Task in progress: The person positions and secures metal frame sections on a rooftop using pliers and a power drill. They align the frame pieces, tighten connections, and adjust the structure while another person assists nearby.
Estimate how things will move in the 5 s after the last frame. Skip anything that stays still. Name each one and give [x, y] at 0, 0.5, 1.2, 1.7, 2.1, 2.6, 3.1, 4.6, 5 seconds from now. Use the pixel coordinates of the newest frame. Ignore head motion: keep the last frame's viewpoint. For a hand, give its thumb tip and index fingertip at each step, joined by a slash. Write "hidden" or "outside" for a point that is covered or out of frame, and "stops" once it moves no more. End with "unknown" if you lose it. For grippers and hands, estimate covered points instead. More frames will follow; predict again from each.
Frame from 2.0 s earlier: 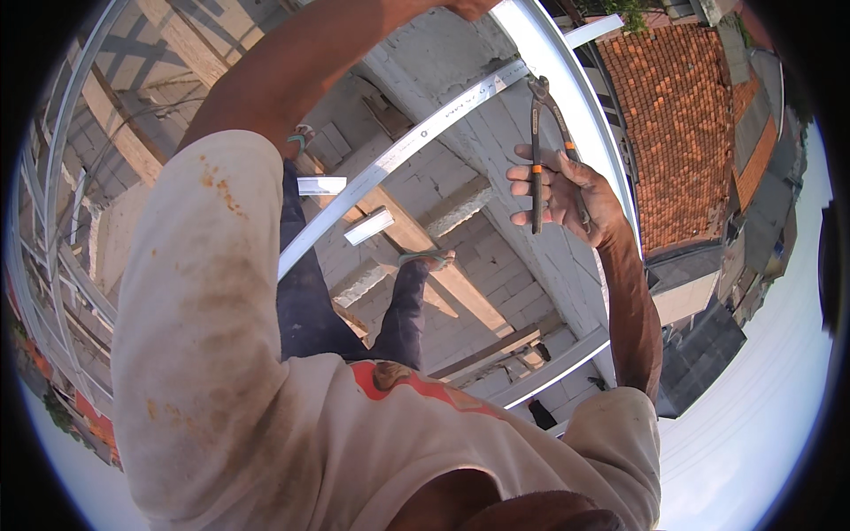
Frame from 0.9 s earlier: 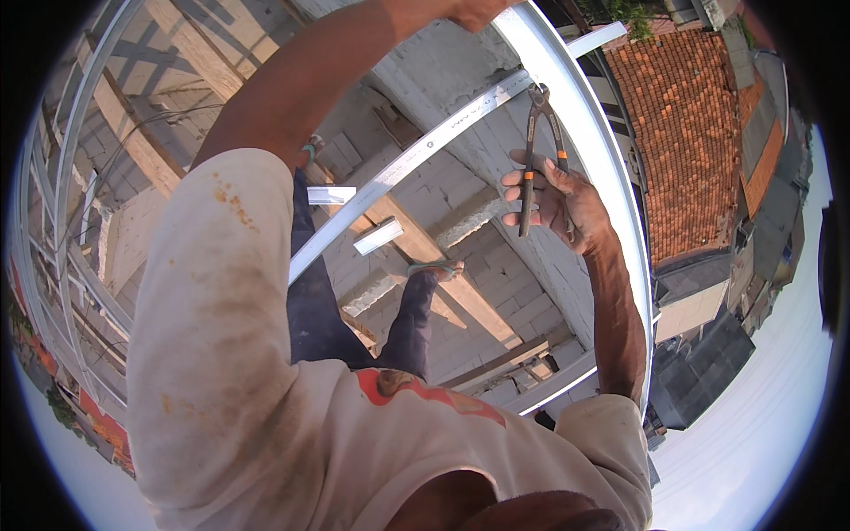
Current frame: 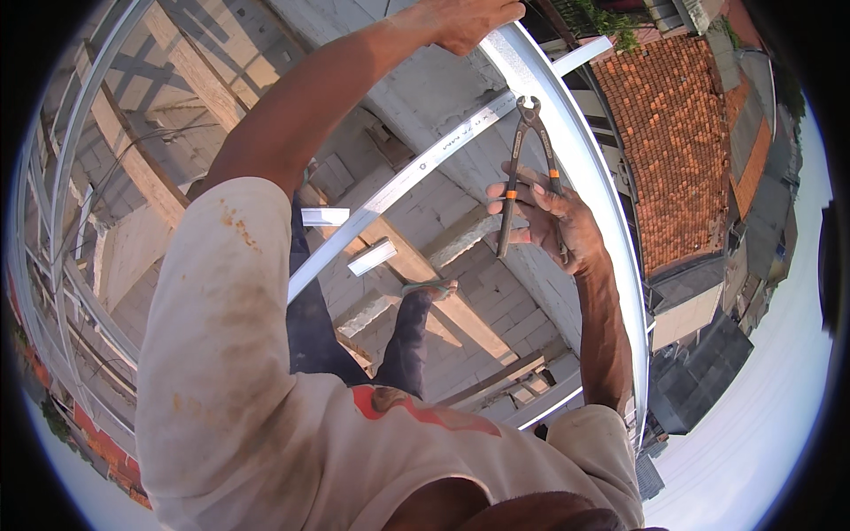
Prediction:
pliers with black and orange handles: [530, 162] [540, 134] [545, 125] [596, 112] [551, 145] [569, 143] [551, 148] [597, 88] [592, 88]
long silver metal channel: [574, 143] [552, 126] [556, 128] [571, 155] [557, 138] [548, 127] [551, 131] [565, 128] [568, 130]
left hand: [479, 41]/[509, 13] [483, 41]/[510, 6] [478, 36]/[504, 7] [482, 42]/[496, 18] [474, 38]/[487, 18] [485, 30]/[500, 21] [482, 23]/[502, 17] [492, 39]/[520, 9] [489, 42]/[518, 10]
right hand: [536, 183]/[510, 174] [556, 145]/[526, 139] [535, 135]/[525, 145] [605, 113]/[599, 146] [551, 152]/[537, 160] [566, 152]/[558, 169] [544, 169]/[534, 164] [605, 122]/[608, 96] [618, 115]/[615, 95]

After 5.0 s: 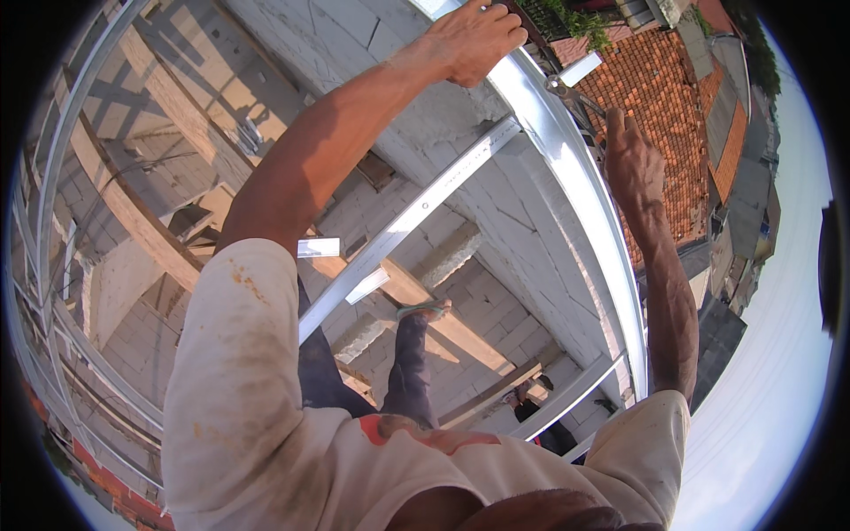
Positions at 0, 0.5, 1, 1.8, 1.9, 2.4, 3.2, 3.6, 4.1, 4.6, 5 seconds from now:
pliers with black and orange handles: [591, 114] [589, 115] [600, 128] [596, 120] [600, 125] [593, 137] [597, 148] [600, 133] [595, 147] stops
left hand: [486, 67]/[516, 32] [501, 66]/[516, 46] [467, 74]/[515, 32] [491, 54]/[510, 28] [486, 53]/[505, 27] [481, 59]/[512, 33] [482, 54]/[511, 28] [480, 52]/[509, 24] [467, 52]/[512, 28] [475, 51]/[514, 28] [477, 52]/[512, 28]
right hand: [616, 140]/[614, 122] [614, 134]/[607, 114] [616, 157]/[623, 145] [623, 132]/[621, 110] [616, 132]/[615, 111] [615, 171]/[617, 152] [618, 179]/[621, 153] [629, 148]/[622, 130] [609, 179]/[617, 172] [607, 170]/[619, 162] [610, 169]/[620, 165]

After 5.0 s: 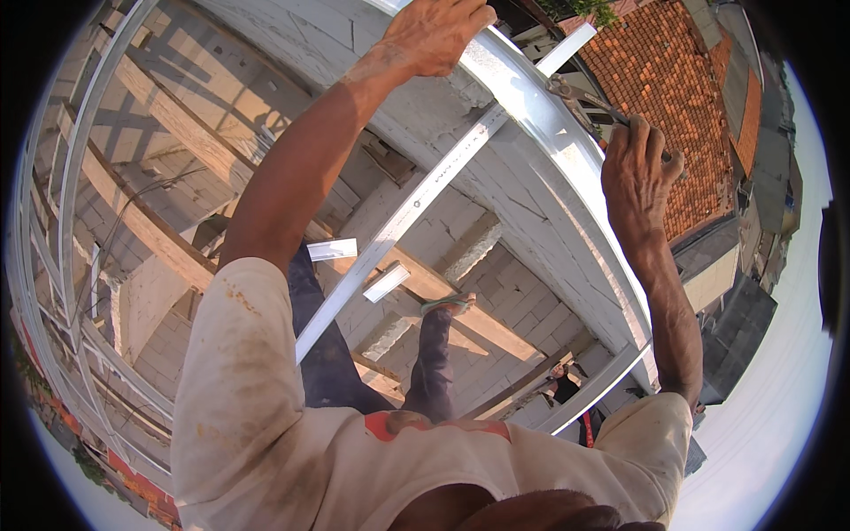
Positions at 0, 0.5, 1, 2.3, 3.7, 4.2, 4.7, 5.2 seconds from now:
pliers with black and orange handles: [594, 115] [600, 98] [593, 100] [582, 81] hidden [451, 377] [445, 338] [445, 321]
long silver metal channel: [563, 141] [567, 143] [564, 134] [569, 137] [599, 216] [656, 320] stops
left hand: [453, 37]/[485, 6] [459, 35]/[482, 6] [460, 41]/[486, 8] [459, 42]/[492, 11] [398, 18]/outside [372, 5]/outside [596, 175]/[632, 119] [629, 162]/[669, 135]
right hand: [613, 143]/[624, 138] [631, 111]/[633, 106] [611, 131]/[621, 112] [605, 102]/[607, 80] [568, 164]/[570, 122] [448, 375]/[446, 381] [445, 340]/[441, 342] [437, 321]/[447, 329]

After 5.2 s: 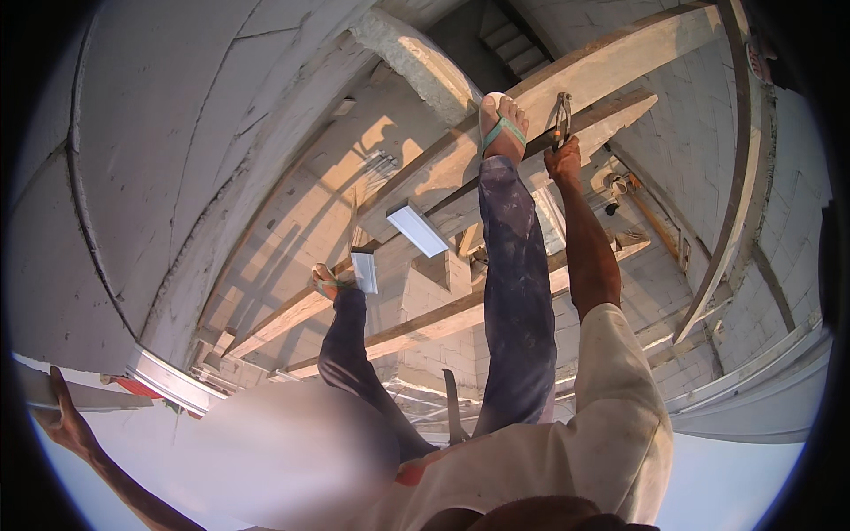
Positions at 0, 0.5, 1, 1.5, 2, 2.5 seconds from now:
pliers with black and orange handles: [562, 126] [560, 127] [572, 158] [572, 158] hidden hidden

